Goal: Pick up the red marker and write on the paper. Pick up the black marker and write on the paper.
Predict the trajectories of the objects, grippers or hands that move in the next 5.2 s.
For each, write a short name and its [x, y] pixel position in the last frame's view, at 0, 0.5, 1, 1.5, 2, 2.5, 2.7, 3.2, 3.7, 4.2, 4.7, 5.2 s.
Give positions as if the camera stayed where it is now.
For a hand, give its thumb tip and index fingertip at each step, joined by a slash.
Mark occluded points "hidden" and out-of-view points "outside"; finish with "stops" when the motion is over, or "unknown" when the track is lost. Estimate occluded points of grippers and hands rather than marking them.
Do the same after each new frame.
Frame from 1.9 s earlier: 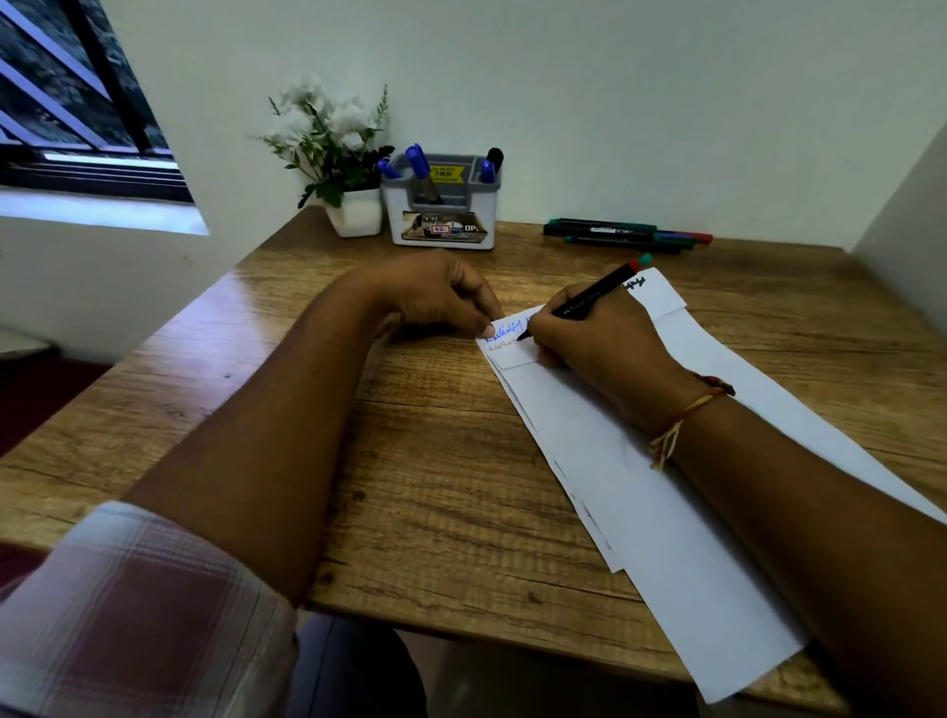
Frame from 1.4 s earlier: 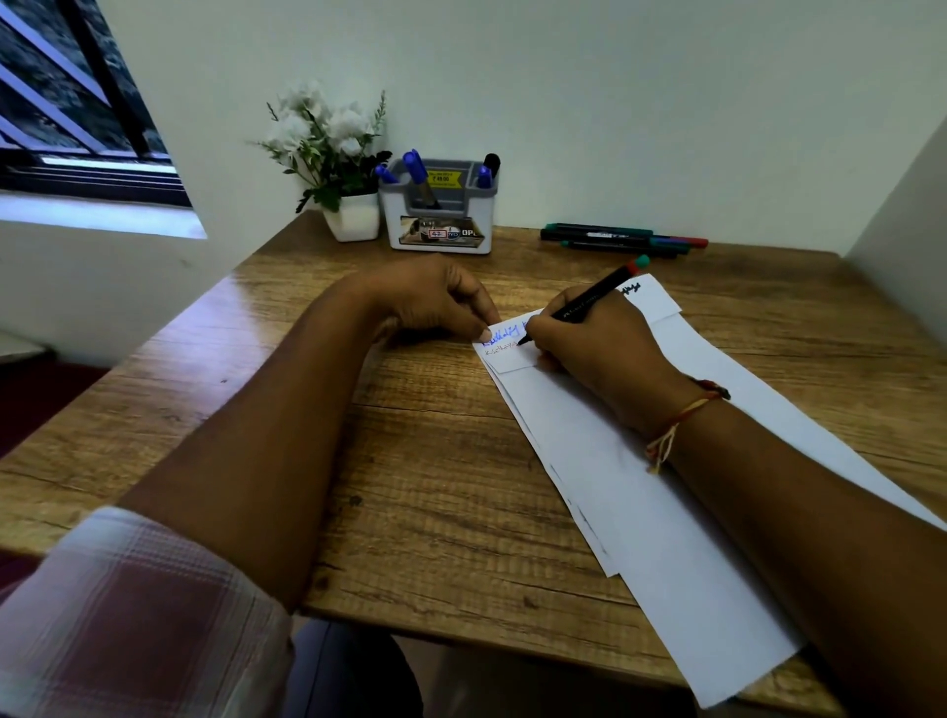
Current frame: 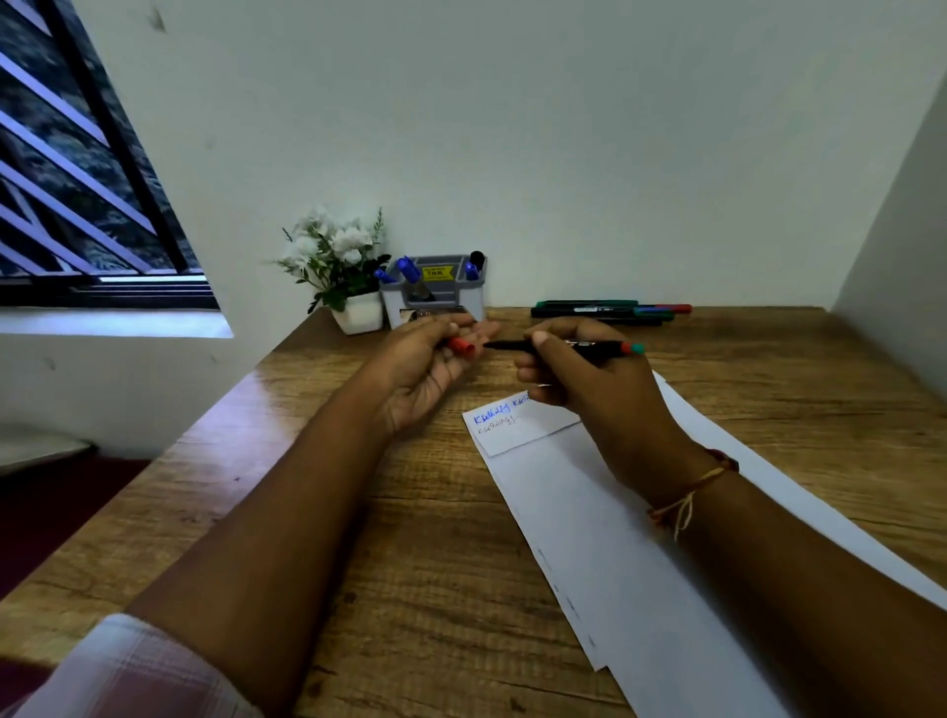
black marker with red cap: [568, 348] [549, 360] [543, 357] [550, 359] [561, 355] [470, 307] [421, 286] [435, 284] stops
left hand: [456, 332]/[477, 322] [471, 335]/[491, 328] [484, 318]/[504, 329] [484, 325]/[516, 337] [492, 317]/[526, 325] [399, 284]/[409, 286] [375, 270]/[377, 263] [419, 267]/[411, 258] [431, 283]/[435, 277] [490, 361]/[489, 355] [494, 360]/[491, 353] [500, 358]/[497, 355]
right hand: [544, 335]/[530, 333] [538, 346]/[517, 342] [525, 367]/[521, 343] [533, 360]/[531, 342] [546, 339]/[545, 356] [576, 316]/[563, 313] [561, 326]/[546, 334] [538, 348]/[531, 343] [531, 354]/[527, 350] [558, 333]/[559, 334] [635, 340]/[640, 338] [637, 333]/[642, 320]

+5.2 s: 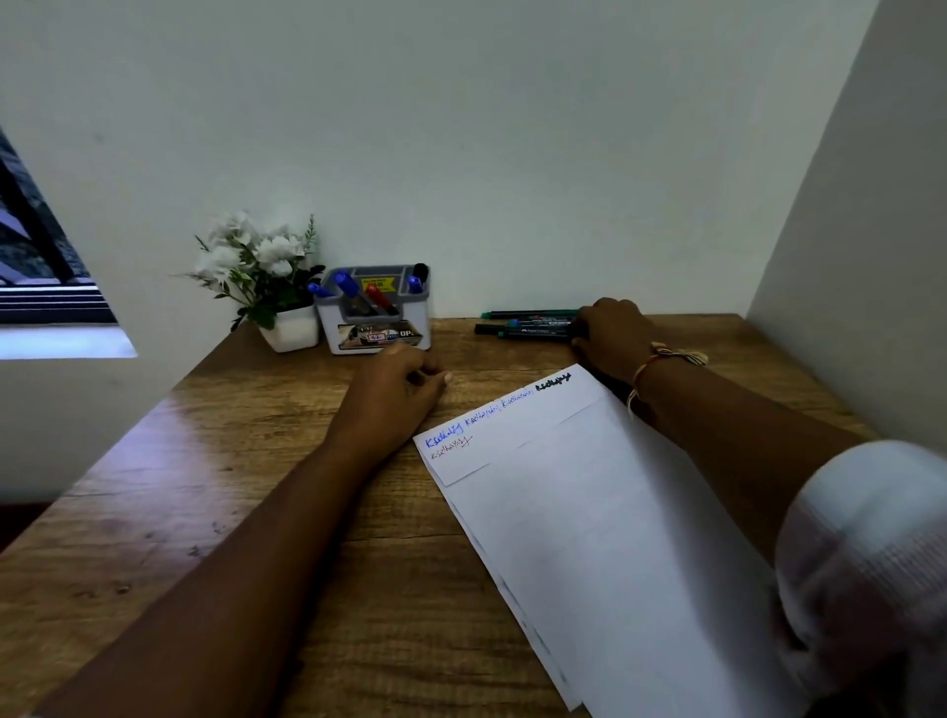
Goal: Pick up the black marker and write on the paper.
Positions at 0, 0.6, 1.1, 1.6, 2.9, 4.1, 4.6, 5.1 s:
black marker with green end: [536, 321] [549, 315] [582, 327] [518, 376] [538, 396] stops
left hand: [448, 372]/[444, 369] [450, 370]/[445, 369] [460, 362]/[461, 356] [482, 346]/[494, 344] [465, 424]/[465, 416] [462, 431]/[464, 420] stops
right hand: [577, 339]/[581, 326] [601, 324]/[594, 312] [580, 287]/[574, 297] [505, 374]/[486, 362] [490, 411]/[489, 421] [493, 427]/[492, 438] [499, 420]/[498, 439] [500, 422]/[502, 439]

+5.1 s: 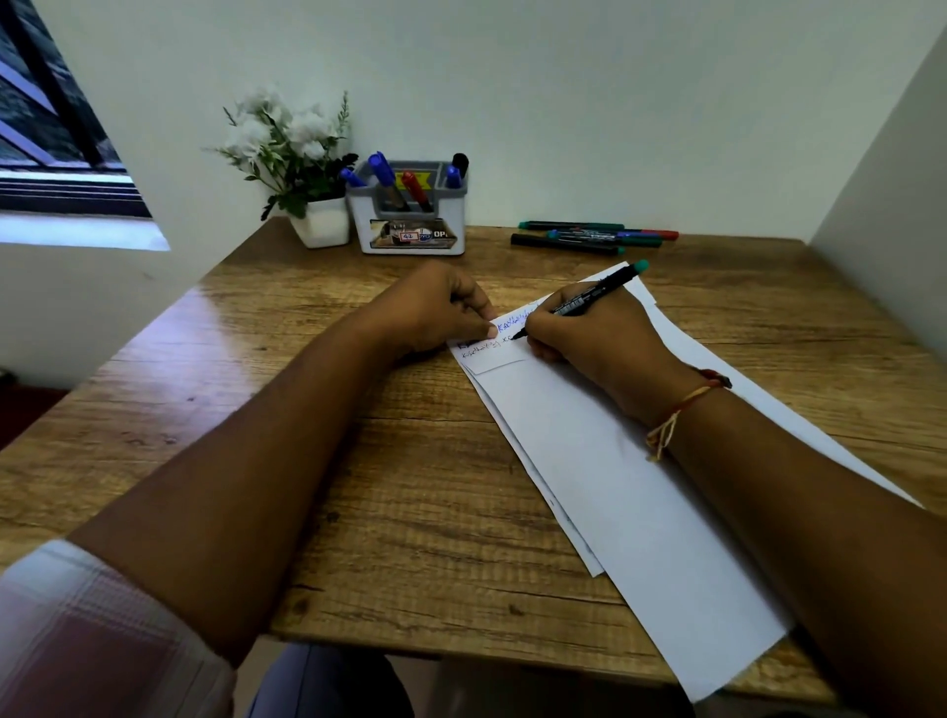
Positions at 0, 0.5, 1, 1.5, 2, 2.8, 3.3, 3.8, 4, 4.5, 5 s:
black marker with green end: [580, 299] [583, 298] [585, 297] [590, 295] [588, 296] [596, 294] [598, 293] [600, 294] [600, 293] [606, 290] [617, 285]
right hand: [537, 322]/[538, 339] [543, 318]/[543, 339] [543, 318]/[545, 341] [549, 314]/[549, 341] [546, 313]/[545, 334] [550, 310]/[547, 328] [555, 304]/[550, 329] [556, 310]/[551, 320] [557, 308]/[551, 319] [559, 305]/[560, 313] [567, 295]/[569, 303]

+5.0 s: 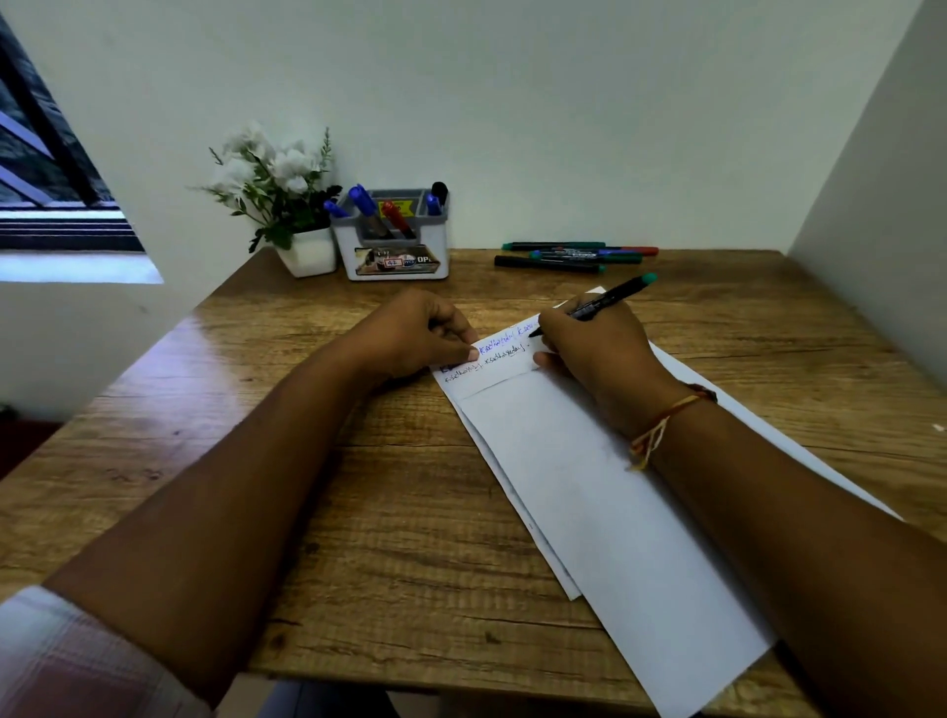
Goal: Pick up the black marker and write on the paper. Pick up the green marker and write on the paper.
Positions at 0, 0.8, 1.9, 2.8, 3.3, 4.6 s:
black marker with green end: [593, 305] [565, 275] [532, 282] [432, 187] [379, 172] [393, 203]
left hand: [477, 349]/[479, 340] [440, 270]/[447, 260] [452, 270]/[455, 263] [371, 197]/[361, 181] [367, 146]/[355, 138] [476, 299]/[473, 291]
right hand: [546, 316]/[547, 325] [554, 249]/[532, 256] [522, 281]/[517, 265] [589, 230]/[559, 245] [539, 263]/[526, 276] [600, 257]/[597, 256]

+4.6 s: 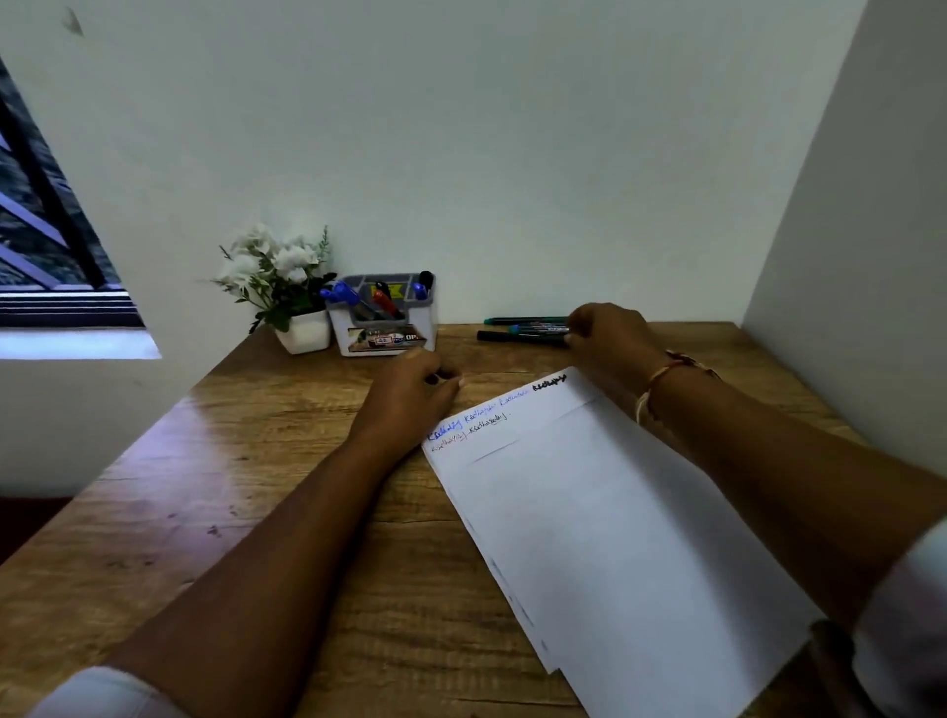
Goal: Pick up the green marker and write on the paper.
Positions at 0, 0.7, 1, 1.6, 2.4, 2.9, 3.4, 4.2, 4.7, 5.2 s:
black marker with green end: [524, 338] [522, 337] [501, 307] [542, 359] [603, 352] [569, 384] stops
left hand: [460, 377]/[458, 368] [463, 370]/[461, 367] [466, 355]/[441, 303] [509, 383]/[518, 353] [477, 366]/[488, 355] [492, 416]/[496, 395] [493, 420]/[496, 397] stops
right hand: [571, 335]/[569, 333] [563, 338]/[565, 330] [532, 308]/[537, 305] [549, 333]/[545, 346] [562, 344]/[533, 354] [528, 392]/[523, 396] [528, 401]/[529, 410] [526, 404]/[523, 407] [532, 399]/[533, 406] [532, 397]/[533, 406]

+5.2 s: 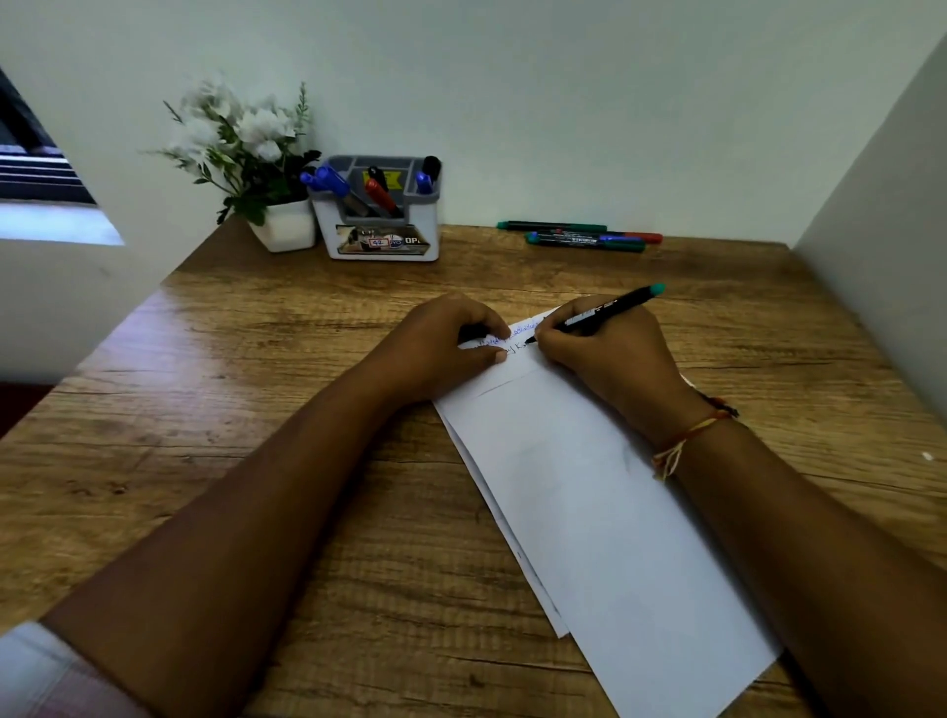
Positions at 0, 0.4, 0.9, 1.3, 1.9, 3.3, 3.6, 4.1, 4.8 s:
black marker with green end: [595, 314] [599, 311] [600, 310] [605, 307] [608, 304] [621, 301] [632, 295] [630, 288] [585, 300]
left hand: [505, 350]/[511, 329] [505, 352]/[511, 331] [504, 351]/[512, 330] [504, 350]/[512, 331] [506, 351]/[512, 331] [505, 351]/[512, 329] [495, 330]/[489, 300] [479, 271]/[483, 264] [519, 329]/[507, 273]
right hand: [551, 326]/[550, 336] [553, 325]/[560, 339] [555, 325]/[554, 332] [559, 325]/[558, 338] [561, 324]/[562, 338] [574, 317]/[576, 330] [575, 303]/[586, 303] [586, 269]/[568, 277] [571, 278]/[546, 294]

